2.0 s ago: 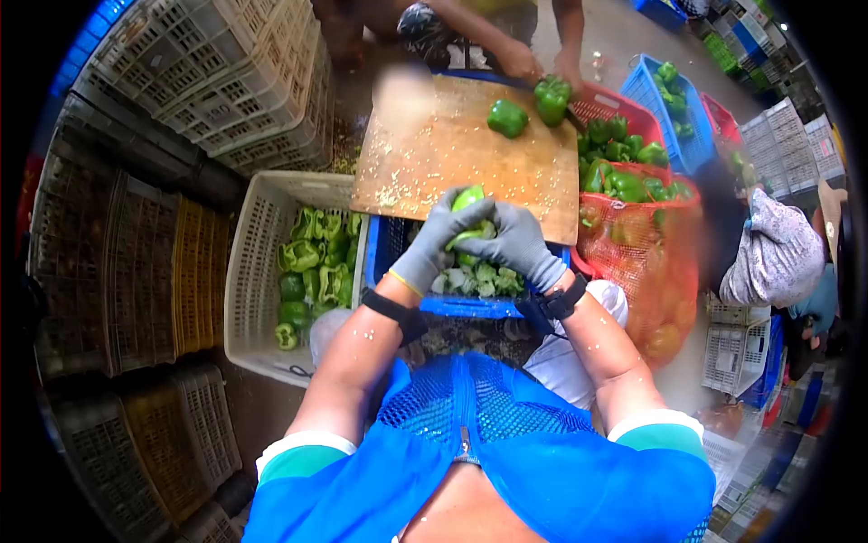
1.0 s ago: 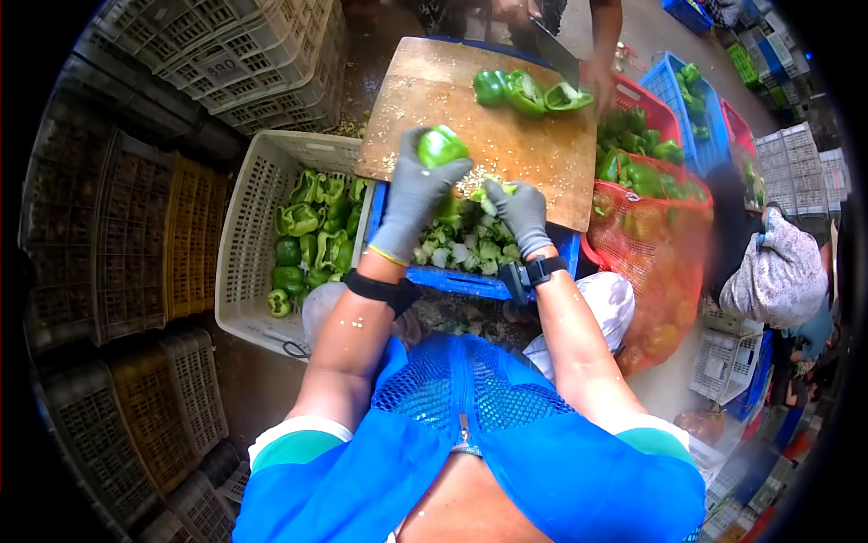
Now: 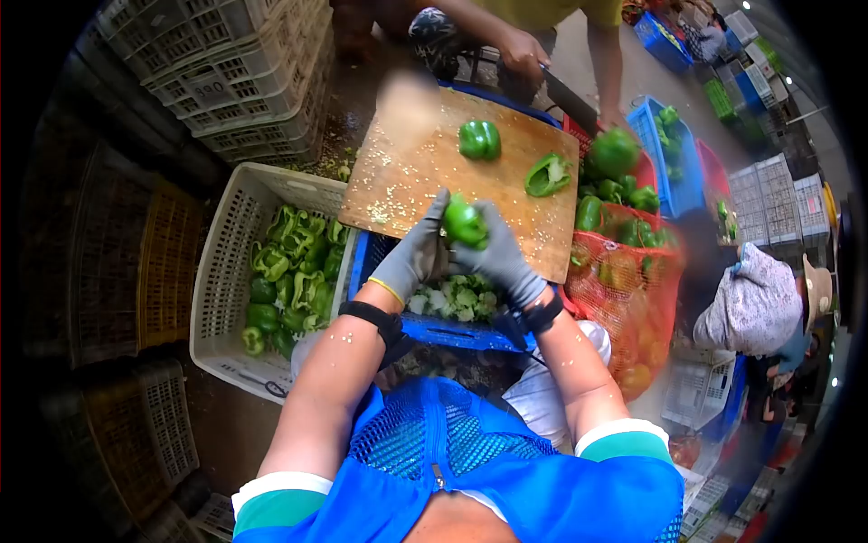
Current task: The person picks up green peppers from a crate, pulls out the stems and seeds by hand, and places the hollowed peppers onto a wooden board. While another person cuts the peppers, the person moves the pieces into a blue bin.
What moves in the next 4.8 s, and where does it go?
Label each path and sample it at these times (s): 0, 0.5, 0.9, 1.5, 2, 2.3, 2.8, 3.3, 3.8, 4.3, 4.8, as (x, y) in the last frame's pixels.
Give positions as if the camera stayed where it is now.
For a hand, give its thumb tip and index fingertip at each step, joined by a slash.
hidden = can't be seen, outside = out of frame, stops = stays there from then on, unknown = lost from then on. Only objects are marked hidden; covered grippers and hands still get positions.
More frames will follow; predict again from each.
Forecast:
green pepper half: (465, 221) (394, 180) hidden hidden hidden hidden hidden hidden hidden hidden hidden
green pepper half: (548, 175) (548, 175) (548, 172) (456, 226) hidden hidden hidden hidden hidden hidden hidden
green pepper half: hidden hidden hidden hidden (482, 180) (480, 172) (444, 235) hidden hidden hidden hidden
green pepper half: hidden hidden hidden hidden (520, 155) (520, 155) (520, 155) (520, 155) (458, 218) (458, 214) (353, 204)
left hand: (449, 194)/(466, 205) (396, 194)/(370, 168) (412, 214)/(390, 182) (461, 227)/(459, 200) (391, 236)/(383, 184) (430, 208)/(417, 191) (448, 202)/(450, 195) (382, 209)/(356, 179) (463, 233)/(451, 180) (485, 232)/(465, 181) (388, 218)/(359, 165)
right hand: (459, 241)/(474, 206) (466, 288)/(473, 270) (543, 179)/(574, 174) (461, 227)/(474, 218) (474, 208)/(480, 214) (456, 181)/(477, 171) (444, 263)/(445, 233) (470, 228)/(482, 202) (475, 194)/(463, 197) (451, 232)/(465, 203) (463, 228)/(468, 220)

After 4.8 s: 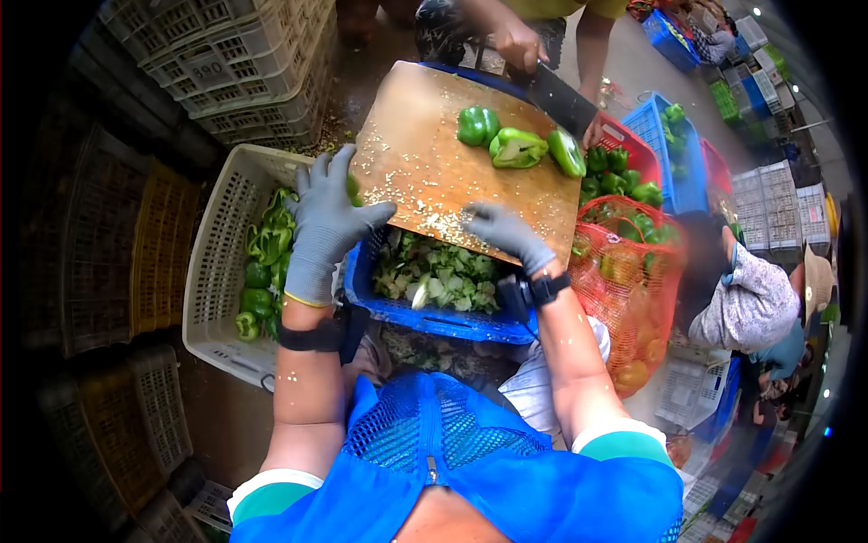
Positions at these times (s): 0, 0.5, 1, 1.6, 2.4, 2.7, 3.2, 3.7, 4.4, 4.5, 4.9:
green pepper half: (476, 126) (476, 126) (476, 126) (458, 154) (507, 254) (503, 262) (332, 220) hidden hidden hidden hidden
green pepper half: (517, 148) (485, 155) (361, 186) hidden hidden hidden hidden hidden hidden hidden hidden
green pepper half: (567, 152) (567, 152) (567, 152) (567, 152) (567, 152) (567, 152) (567, 152) (567, 152) (518, 190) (489, 195) (463, 245)
green pepper half: hidden hidden hidden hidden (485, 170) (485, 170) (466, 163) (416, 224) hidden hidden hidden
left hand: (388, 203)/(360, 146) (434, 172)/(426, 168) (376, 167)/(364, 145) (411, 178)/(403, 156) (490, 244)/(487, 219) (471, 221)/(479, 215) (468, 286)/(451, 263) (424, 175)/(447, 182) (406, 175)/(383, 146) (428, 167)/(418, 160) (456, 194)/(479, 198)
right hand: (465, 216)/(470, 208) (468, 162)/(494, 143) (456, 259)/(479, 246) (455, 161)/(467, 133) (529, 235)/(490, 227) (544, 248)/(496, 230) (459, 155)/(487, 133) (427, 232)/(430, 191) (505, 188)/(527, 191) (481, 197)/(492, 184) (454, 263)/(458, 231)

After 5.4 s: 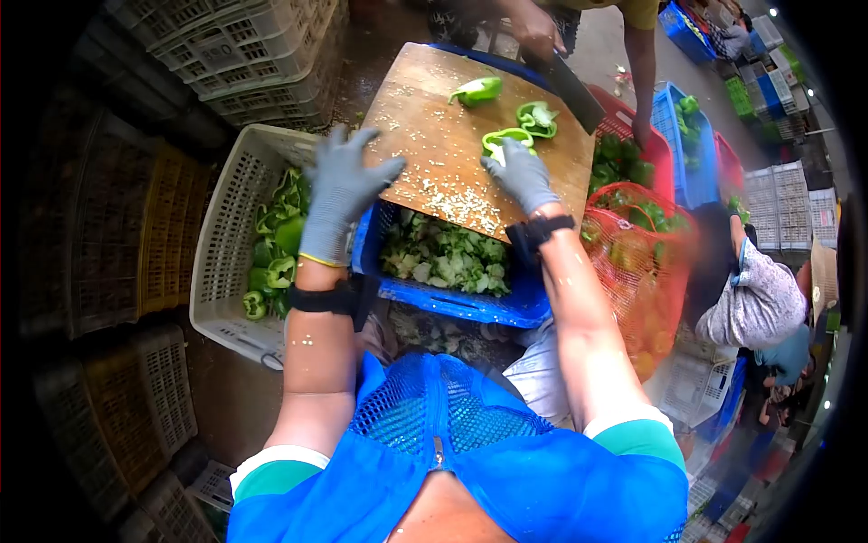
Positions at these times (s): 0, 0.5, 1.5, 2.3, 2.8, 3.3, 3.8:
green pepper half: (506, 143) (457, 214) hidden hidden hidden hidden hidden
green pepper half: (476, 91) (476, 91) (470, 94) (469, 248) (422, 185) hidden hidden
green pepper half: (537, 119) (537, 119) (537, 119) (537, 119) (537, 119) (493, 137) (478, 207)
left hand: (398, 166)/(372, 134) (469, 174)/(483, 178) (412, 157)/(398, 139) (483, 209)/(482, 213) (392, 153)/(398, 153) (411, 154)/(397, 136) (485, 201)/(488, 184)
right hand: (484, 162)/(501, 148) (451, 241)/(451, 204) (460, 115)/(461, 101) (455, 263)/(460, 245) (467, 200)/(474, 202) (502, 130)/(493, 114) (495, 193)/(500, 178)

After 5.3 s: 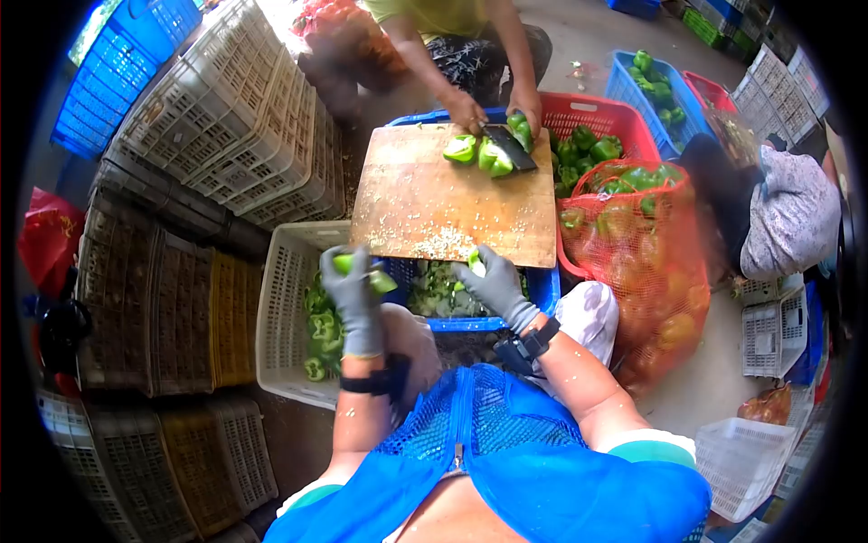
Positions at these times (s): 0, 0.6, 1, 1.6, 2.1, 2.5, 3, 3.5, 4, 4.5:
green pepper half: (495, 157) (495, 157) (495, 157) (468, 223) (467, 246) (452, 253) (426, 262) hidden hidden hidden
green pepper half: (519, 130) (519, 130) (519, 130) (519, 130) (519, 130) (519, 130) (519, 130) (472, 173) (433, 245) hidden
green pepper half: hidden hidden hidden hidden hidden hidden (498, 134) (498, 134) (498, 134) (480, 145)
left hand: (360, 244)/(352, 249) (395, 235)/(391, 220) (406, 202)/(409, 197) (449, 223)/(448, 222) (455, 238)/(458, 220) (443, 242)/(452, 228) (407, 248)/(421, 231) (411, 233)/(400, 217) (414, 222)/(416, 212) (400, 229)/(375, 206)
right hand: (452, 270)/(469, 261) (507, 227)/(504, 232) (479, 190)/(487, 187) (459, 225)/(468, 207) (460, 252)/(462, 232) (446, 251)/(458, 231) (479, 225)/(465, 234) (462, 193)/(465, 170) (419, 274)/(431, 259) (457, 167)/(479, 143)

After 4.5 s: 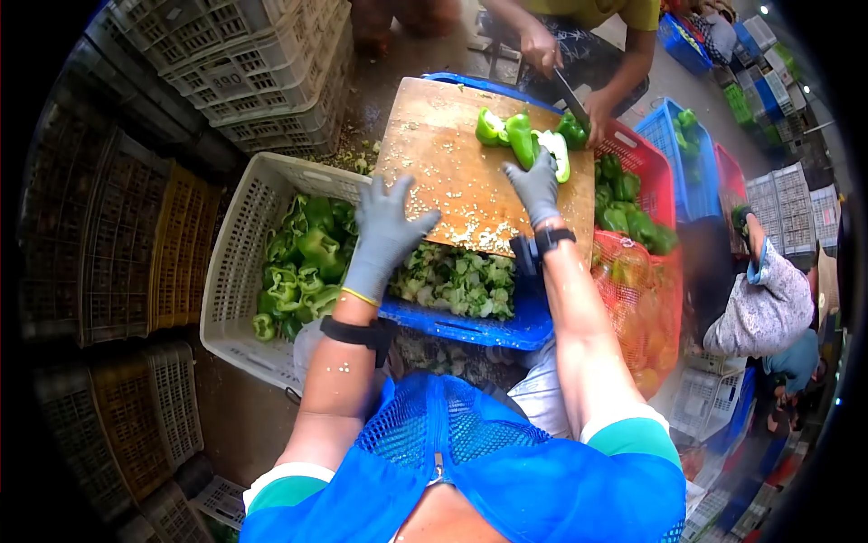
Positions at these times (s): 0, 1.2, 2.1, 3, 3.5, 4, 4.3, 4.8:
green pepper half: (491, 128) (491, 128) (491, 128) (486, 128) (465, 185) (360, 200) hidden hidden
green pepper half: (552, 153) (441, 249) hidden hidden hidden hidden hidden hidden
green pepper half: (521, 138) (521, 138) (495, 184) hidden hidden hidden hidden hidden
green pepper half: hidden (558, 173) (558, 173) (558, 173) (558, 173) (558, 173) (508, 185) (496, 229)
left hand: (435, 219)/(409, 177) (451, 218)/(457, 215) (456, 208)/(437, 185) (411, 217)/(380, 165) (452, 214)/(429, 183) (369, 206)/(351, 178) (428, 210)/(417, 187) (491, 260)/(486, 224)
right hand: (511, 162)/(542, 146) (447, 298)/(451, 258) (497, 179)/(511, 158) (489, 134)/(487, 116) (464, 196)/(473, 188) (493, 252)/(495, 230) (499, 196)/(518, 170) (496, 217)/(484, 204)

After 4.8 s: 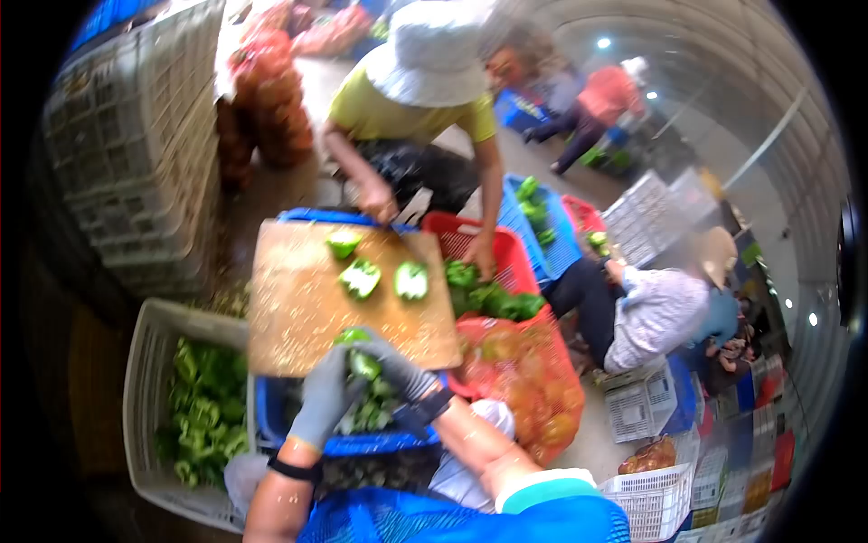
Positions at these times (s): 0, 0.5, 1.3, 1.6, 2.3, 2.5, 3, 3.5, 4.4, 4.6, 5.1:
green pepper half: (358, 353) (369, 368) (338, 308) hidden hidden hidden hidden hidden hidden hidden hidden
green pepper half: (359, 278) (359, 278) (359, 278) (331, 283) (336, 374) (300, 363) hidden hidden hidden hidden hidden
green pepper half: (411, 281) (411, 281) (411, 281) (411, 281) (411, 281) (411, 281) (382, 310) (391, 402) hidden hidden hidden
left hand: (362, 380)/(349, 351) (380, 389)/(369, 367) (356, 415)/(347, 389) (342, 372)/(332, 355) (329, 353)/(333, 344) (294, 350)/(281, 333) (324, 352)/(310, 339) (366, 371)/(370, 370) (236, 398)/(216, 368) (271, 401)/(267, 383) (348, 387)/(349, 374)
right hand: (355, 343)/(344, 334) (368, 344)/(358, 339) (355, 293)/(331, 291) (329, 302)/(335, 278) (334, 398)/(337, 379) (335, 407)/(344, 391) (386, 327)/(383, 307) (364, 416)/(356, 403) (372, 325)/(382, 306) (356, 289)/(358, 266) (379, 324)/(379, 320)

